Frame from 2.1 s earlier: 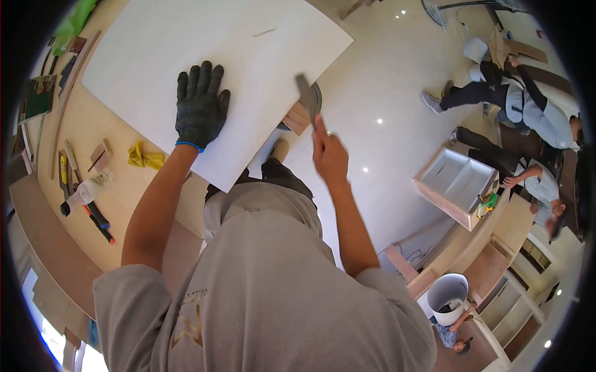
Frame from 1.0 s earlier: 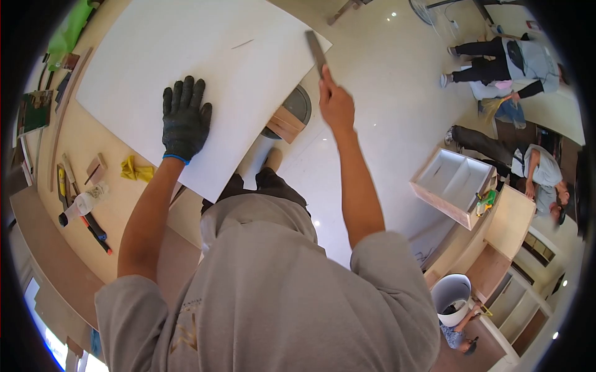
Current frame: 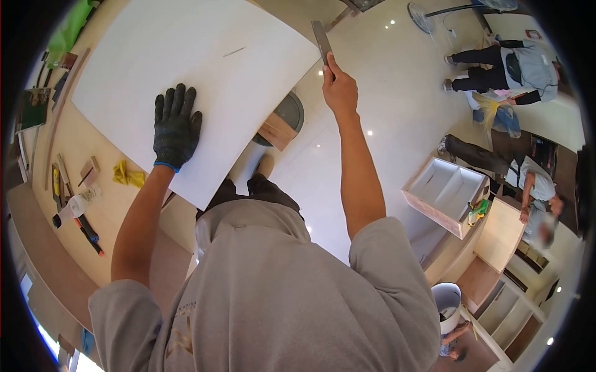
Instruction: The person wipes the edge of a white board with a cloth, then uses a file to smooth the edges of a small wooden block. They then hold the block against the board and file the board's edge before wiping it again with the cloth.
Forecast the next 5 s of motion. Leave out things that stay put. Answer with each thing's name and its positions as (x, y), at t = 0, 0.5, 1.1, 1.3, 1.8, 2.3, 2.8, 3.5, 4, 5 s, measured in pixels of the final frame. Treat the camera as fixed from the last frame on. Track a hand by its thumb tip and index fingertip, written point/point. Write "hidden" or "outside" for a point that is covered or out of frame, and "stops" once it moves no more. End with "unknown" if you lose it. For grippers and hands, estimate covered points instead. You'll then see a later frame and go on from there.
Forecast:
flat metal file: (323, 46) (321, 44) (306, 55) (255, 150) (252, 134) (250, 142) (241, 147) (213, 209) stops
right hand: (322, 74)/(325, 57) (320, 69)/(324, 54) (309, 84)/(311, 67) (273, 179)/(270, 159) (264, 170)/(262, 149) (259, 177)/(258, 158) (249, 182)/(248, 163) (228, 232)/(222, 217) stops

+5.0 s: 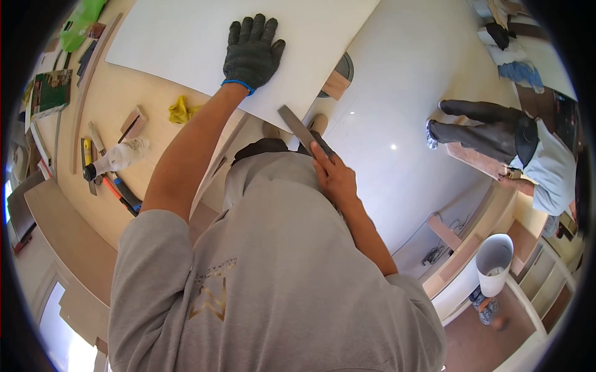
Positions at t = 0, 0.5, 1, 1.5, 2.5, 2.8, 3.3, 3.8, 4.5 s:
flat metal file: (302, 132) (321, 92) (360, 30) (378, 5) (372, 49) (377, 28) (382, 19) (378, 11) (377, 38)
large white board: (244, 42) (244, 42) (244, 42) (246, 20) (235, 36) stops
left hand: (279, 42)/(271, 20) (278, 42)/(271, 21) (279, 42)/(272, 20) (314, 6)/outside (326, 73)/(333, 42) (343, 56)/(346, 21) unknown
right hand: (316, 159)/(314, 138) (332, 123)/(334, 102) (367, 60)/(368, 42) (384, 32)/(385, 16) (387, 77)/(388, 57) (383, 58)/(388, 40) (383, 48)/(388, 31) (380, 37)/(384, 21) (381, 62)/(385, 45)

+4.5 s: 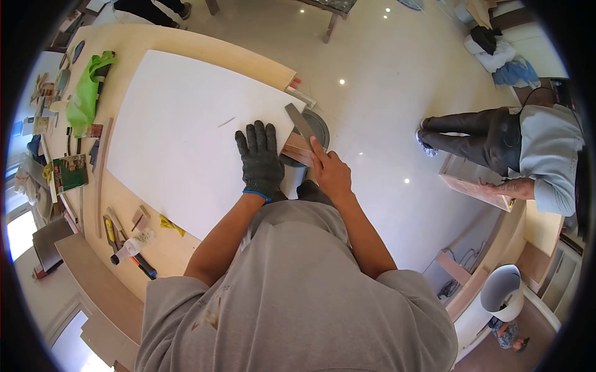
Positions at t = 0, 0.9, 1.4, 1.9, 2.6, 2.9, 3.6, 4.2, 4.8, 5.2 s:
flat metal file: (304, 128) (301, 126) (293, 141) (294, 149) (357, 149) (353, 159) (360, 158) (364, 181) (370, 213) (370, 200)
yellow cloth: (170, 224) (170, 224) (170, 224) (170, 224) (170, 224) (179, 232) (273, 102) (226, 225) (241, 169) (235, 240)
left hand: (276, 159)/(268, 126) (275, 157)/(268, 126) (275, 156)/(267, 125) (275, 155)/(267, 126) (187, 205)/(169, 198) (173, 229)/(170, 223) (301, 136)/(300, 113) (249, 244)/(249, 230) (274, 194)/(266, 178) (239, 247)/(238, 235)
right hand: (312, 153)/(312, 133) (312, 153)/(312, 133) (307, 162)/(305, 143) (306, 170)/(305, 151) (358, 163)/(360, 152) (357, 175)/(359, 164) (364, 175)/(366, 163) (370, 191)/(370, 182) (373, 225)/(376, 215) (372, 213)/(375, 202)

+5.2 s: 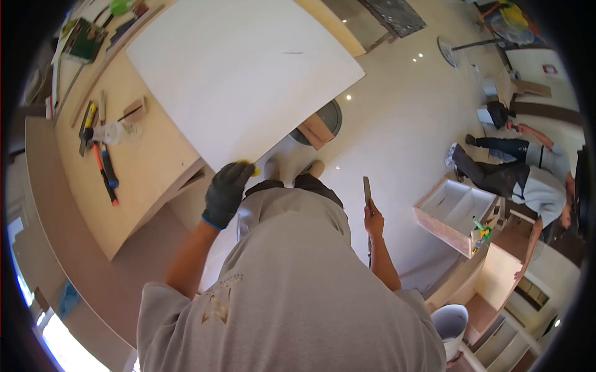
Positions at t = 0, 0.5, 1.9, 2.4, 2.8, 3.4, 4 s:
flat metal file: (368, 195) (376, 203) (368, 209) (378, 200) (352, 237) (362, 210) (358, 232)
yellow cloth: (249, 167) (350, 69) (284, 149) (353, 92) (229, 79) (217, 40) (232, 45)
left hand: (243, 180)/(253, 164) (371, 94)/(382, 83) (274, 153)/(282, 137) (344, 92)/(350, 81) (228, 81)/(217, 68) (215, 43)/(198, 33) (234, 47)/(220, 37)
right hand: (366, 207)/(371, 199) (373, 214)/(378, 207) (367, 221)/(369, 212) (372, 211)/(377, 204) (349, 241)/(350, 237) (359, 218)/(356, 223) (355, 235)/(350, 242)

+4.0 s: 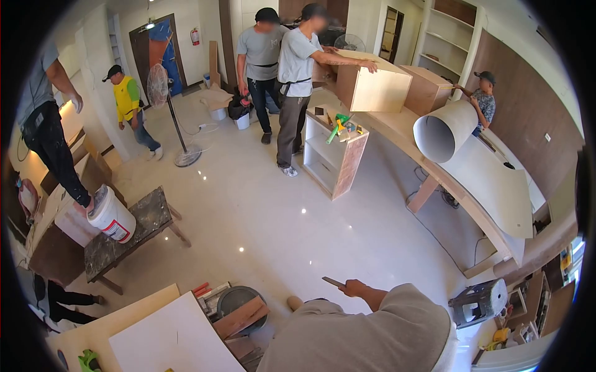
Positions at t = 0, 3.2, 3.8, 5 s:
flat metal file: (336, 284) (355, 242) (356, 215) (335, 284)
yellow cloth: (170, 370) hidden hidden (170, 357)
left hand: (171, 370)/outside (174, 355)/(174, 356) (176, 353)/(176, 355) (171, 353)/(170, 355)
right hand: (337, 289)/(347, 289) (353, 238)/(351, 248) (353, 212)/(351, 221) (334, 285)/(345, 296)

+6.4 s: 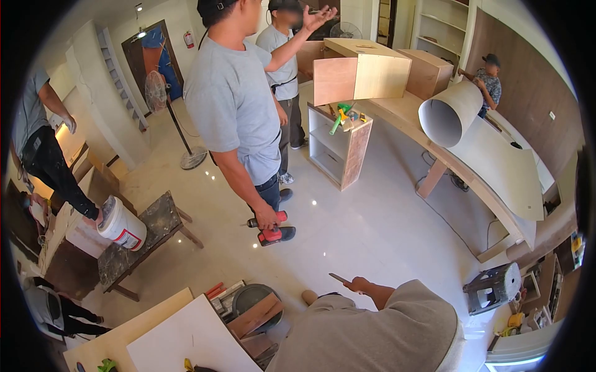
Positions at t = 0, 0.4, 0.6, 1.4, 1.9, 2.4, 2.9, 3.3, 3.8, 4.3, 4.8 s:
left hand: (188, 358)/(187, 359) (188, 357)/(187, 359) (188, 358)/(188, 359) (190, 359)/(190, 360) (198, 370)/outside (196, 369)/outside (196, 368)/outside (196, 369)/outside (195, 369)/outside (196, 369)/(189, 370) (194, 367)/(188, 368)
right hand: (341, 283)/(355, 292) (340, 283)/(354, 291) (339, 283)/(354, 292) (340, 282)/(354, 289) (343, 283)/(358, 287) (336, 281)/(349, 284) (337, 282)/(349, 286) (340, 280)/(352, 283) stops

